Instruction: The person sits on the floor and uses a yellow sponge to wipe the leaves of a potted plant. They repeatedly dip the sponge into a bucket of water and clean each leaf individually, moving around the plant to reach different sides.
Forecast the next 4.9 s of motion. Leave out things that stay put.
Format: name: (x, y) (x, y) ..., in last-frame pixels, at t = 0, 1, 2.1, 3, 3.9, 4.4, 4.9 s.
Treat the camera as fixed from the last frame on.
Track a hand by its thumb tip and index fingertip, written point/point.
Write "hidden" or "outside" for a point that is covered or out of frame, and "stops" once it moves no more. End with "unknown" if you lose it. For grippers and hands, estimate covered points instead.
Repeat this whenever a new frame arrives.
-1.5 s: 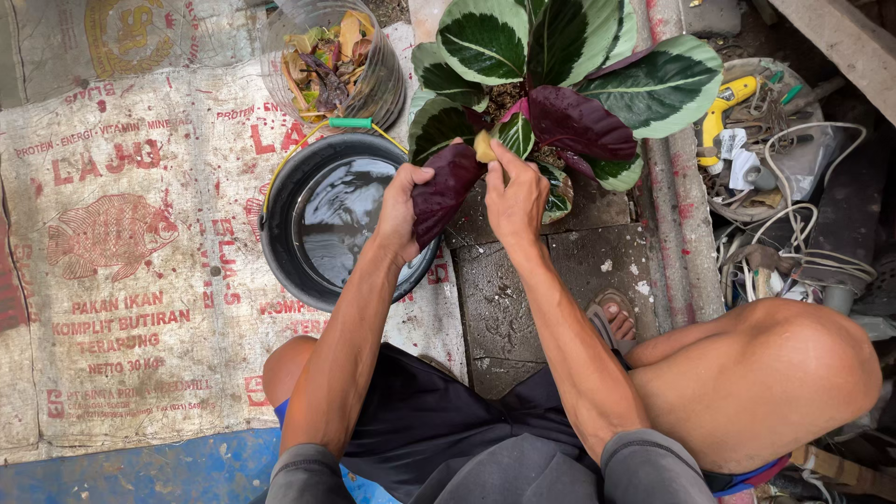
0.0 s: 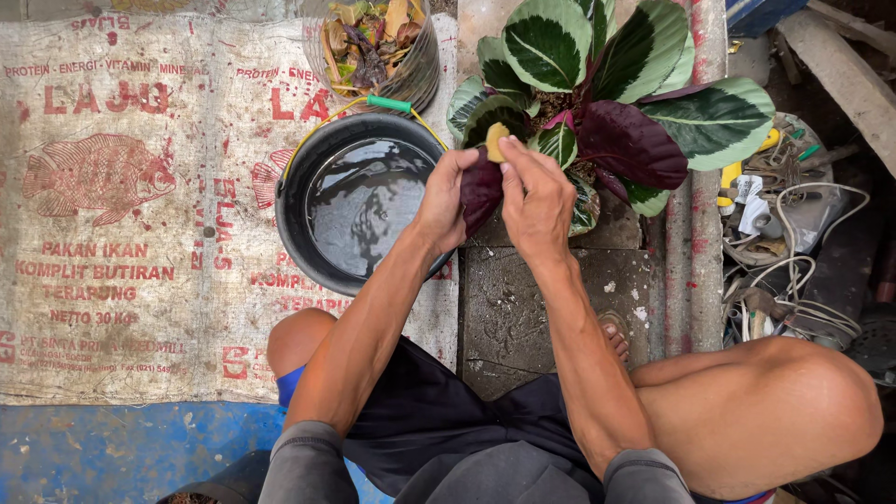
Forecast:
yellow sponge: (497, 140) (450, 200) (571, 175) (544, 158) (543, 147) (535, 165) (560, 152)
left hand: (474, 146)/(502, 154) (464, 141)/(492, 147) (552, 161)/(529, 171) (501, 111)/(541, 130) (490, 122)/(543, 135) (490, 117)/(540, 133) (514, 145)/(519, 167)
right hand: (509, 164)/(506, 138) (473, 222)/(467, 199) (584, 181)/(576, 172) (544, 171)/(559, 149) (549, 163)/(555, 137) (538, 188)/(547, 159) (567, 166)/(577, 140)

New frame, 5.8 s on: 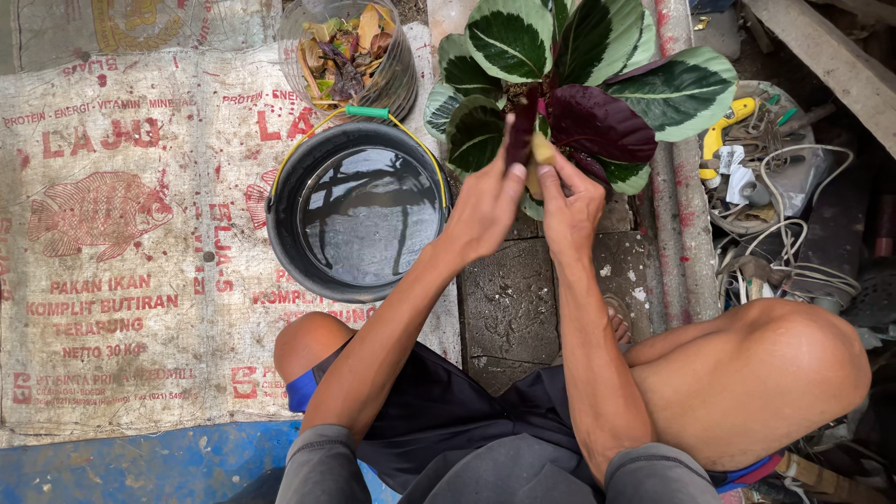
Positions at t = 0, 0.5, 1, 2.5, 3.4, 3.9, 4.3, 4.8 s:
yellow sponge: (539, 158) (526, 152) (497, 166) (479, 142) (476, 120) (451, 170) (529, 132) (488, 120)
left hand: (514, 174)/(506, 135) (478, 148)/(501, 147) (455, 144)/(492, 140) (456, 143)/(494, 129) (448, 134)/(485, 102) (431, 130)/(473, 106) (493, 156)/(503, 114) (506, 194)/(516, 128)
right hand: (542, 163)/(549, 136) (534, 176)/(544, 142) (506, 187)/(512, 155) (497, 164)/(490, 135) (495, 136)/(486, 105) (471, 192)/(455, 161) (537, 144)/(536, 116) (506, 126)/(496, 103)

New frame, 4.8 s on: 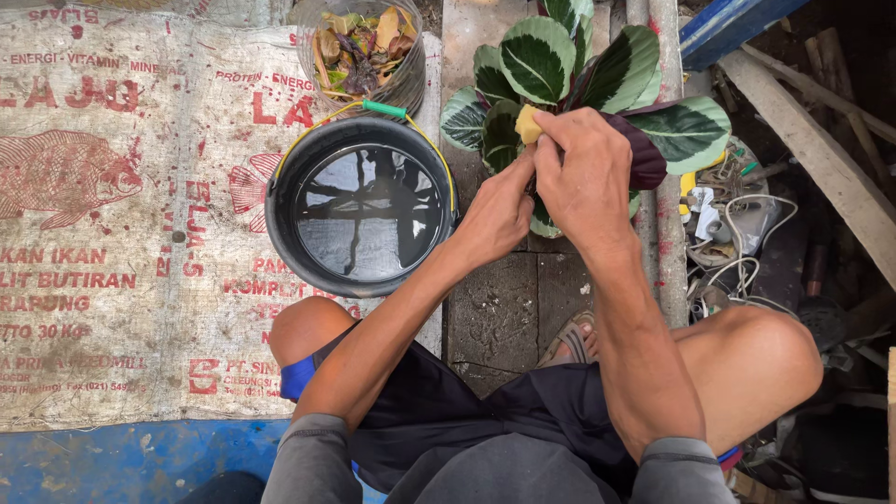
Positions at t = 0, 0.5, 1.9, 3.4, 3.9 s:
yellow sponge: (529, 125) hidden (828, 39) (573, 130) (619, 107)
left hand: (520, 201)/(538, 141) (509, 222)/(543, 178) (537, 230)/(535, 221) (550, 171)/(544, 123) (563, 179)/(572, 119)
right hand: (545, 133)/(539, 111) (772, 52)/(768, 46) (841, 58)/(846, 31) (598, 132)/(584, 117) (636, 104)/(629, 94)

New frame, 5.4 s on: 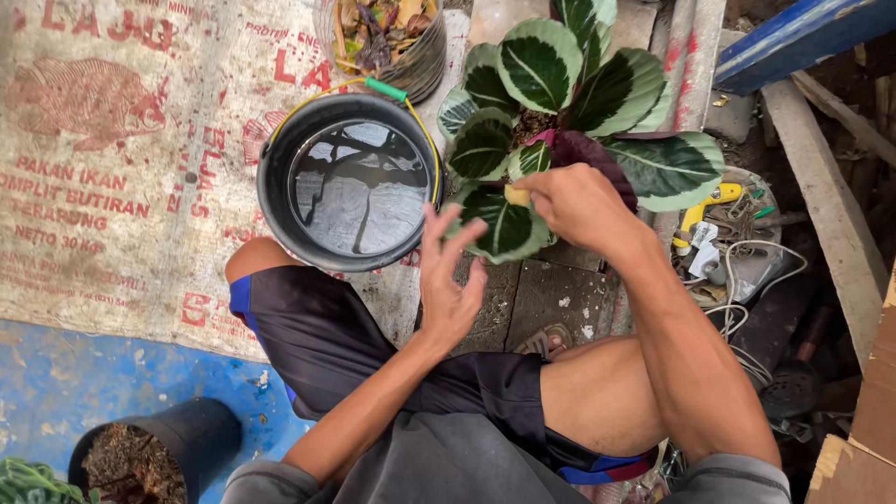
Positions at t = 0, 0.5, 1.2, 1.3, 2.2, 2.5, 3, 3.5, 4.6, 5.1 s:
yellow sponge: (518, 195) (499, 206) (472, 234) (481, 210) (497, 205) (486, 213) (483, 200) (479, 197) (473, 215) (483, 236)
left hand: (474, 267)/(474, 229) (425, 257)/(402, 224) (455, 215)/(490, 203) (459, 212)/(491, 202) (466, 202)/(497, 177) (457, 192)/(496, 176) (451, 187)/(491, 183) (444, 186)/(486, 181) (444, 203)/(483, 190) (434, 201)/(475, 187)
right hand: (533, 193)/(517, 182) (515, 206)/(500, 197) (497, 238)/(482, 231) (503, 221)/(492, 215) (509, 211)/(512, 206) (506, 229)/(492, 212) (494, 214)/(485, 205) (489, 211)/(483, 197) (492, 222)/(479, 211) (505, 245)/(500, 231)

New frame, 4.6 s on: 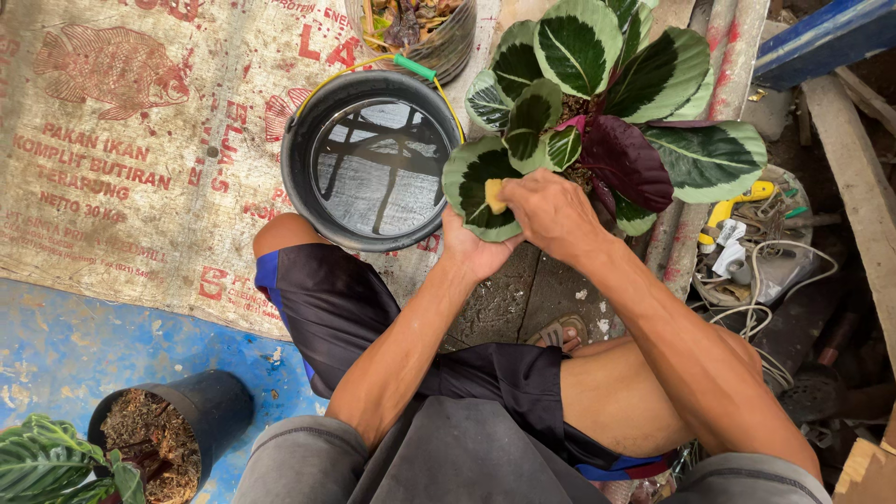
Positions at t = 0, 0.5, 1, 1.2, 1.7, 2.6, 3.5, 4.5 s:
yellow sponge: (496, 195) (504, 217) (499, 189) (486, 198) (478, 208) (770, 125) (548, 208) (520, 207)
left hand: (464, 181)/(505, 169) (454, 178)/(498, 165) (469, 180)/(498, 176) (458, 181)/(491, 173) (443, 184)/(488, 183) (577, 218)/(591, 219) (510, 192)/(545, 187) (512, 261)/(509, 254)
right hand: (515, 202)/(503, 190) (526, 227)/(522, 213) (515, 193)/(512, 184) (501, 207)/(495, 195) (496, 217)/(485, 198) (798, 135)/(788, 118) (568, 217)/(554, 206) (538, 207)/(528, 199)

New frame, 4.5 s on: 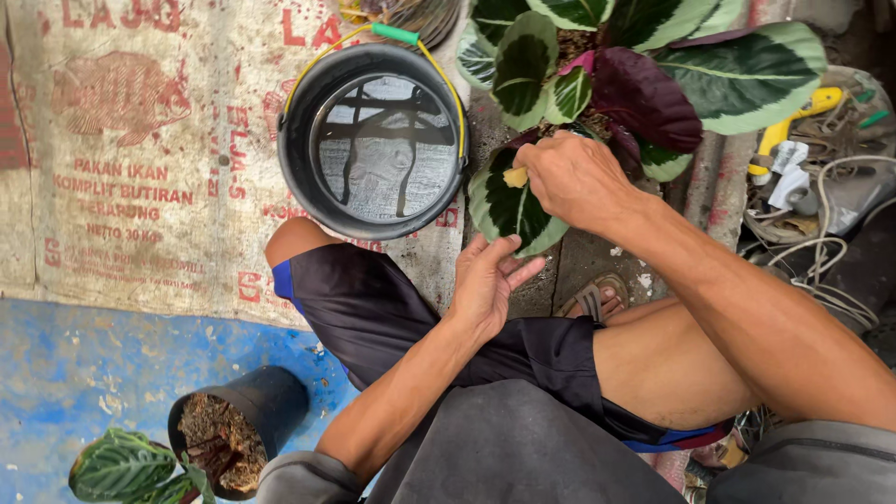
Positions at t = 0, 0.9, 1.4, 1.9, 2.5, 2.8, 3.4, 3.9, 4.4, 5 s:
yellow sponge: (515, 176) (514, 180) (497, 172) (491, 145) (488, 164) (488, 144) (509, 132) (490, 124) (482, 157) (476, 177)
left hand: (514, 237)/(513, 227) (510, 264)/(511, 257) (486, 217)/(494, 189) (452, 155)/(494, 133) (447, 129)/(513, 129) (480, 115)/(524, 125) (460, 116)/(509, 121) (480, 130)/(521, 129) (452, 152)/(497, 137) (438, 142)/(497, 139)
right hand: (535, 173)/(523, 165) (534, 177)/(521, 169) (517, 173)/(505, 158) (511, 151)/(497, 127) (517, 179)/(499, 156) (514, 157)/(501, 133) (532, 142)/(514, 127) (510, 138)/(500, 128) (507, 172)/(496, 163) (495, 186)/(482, 171)

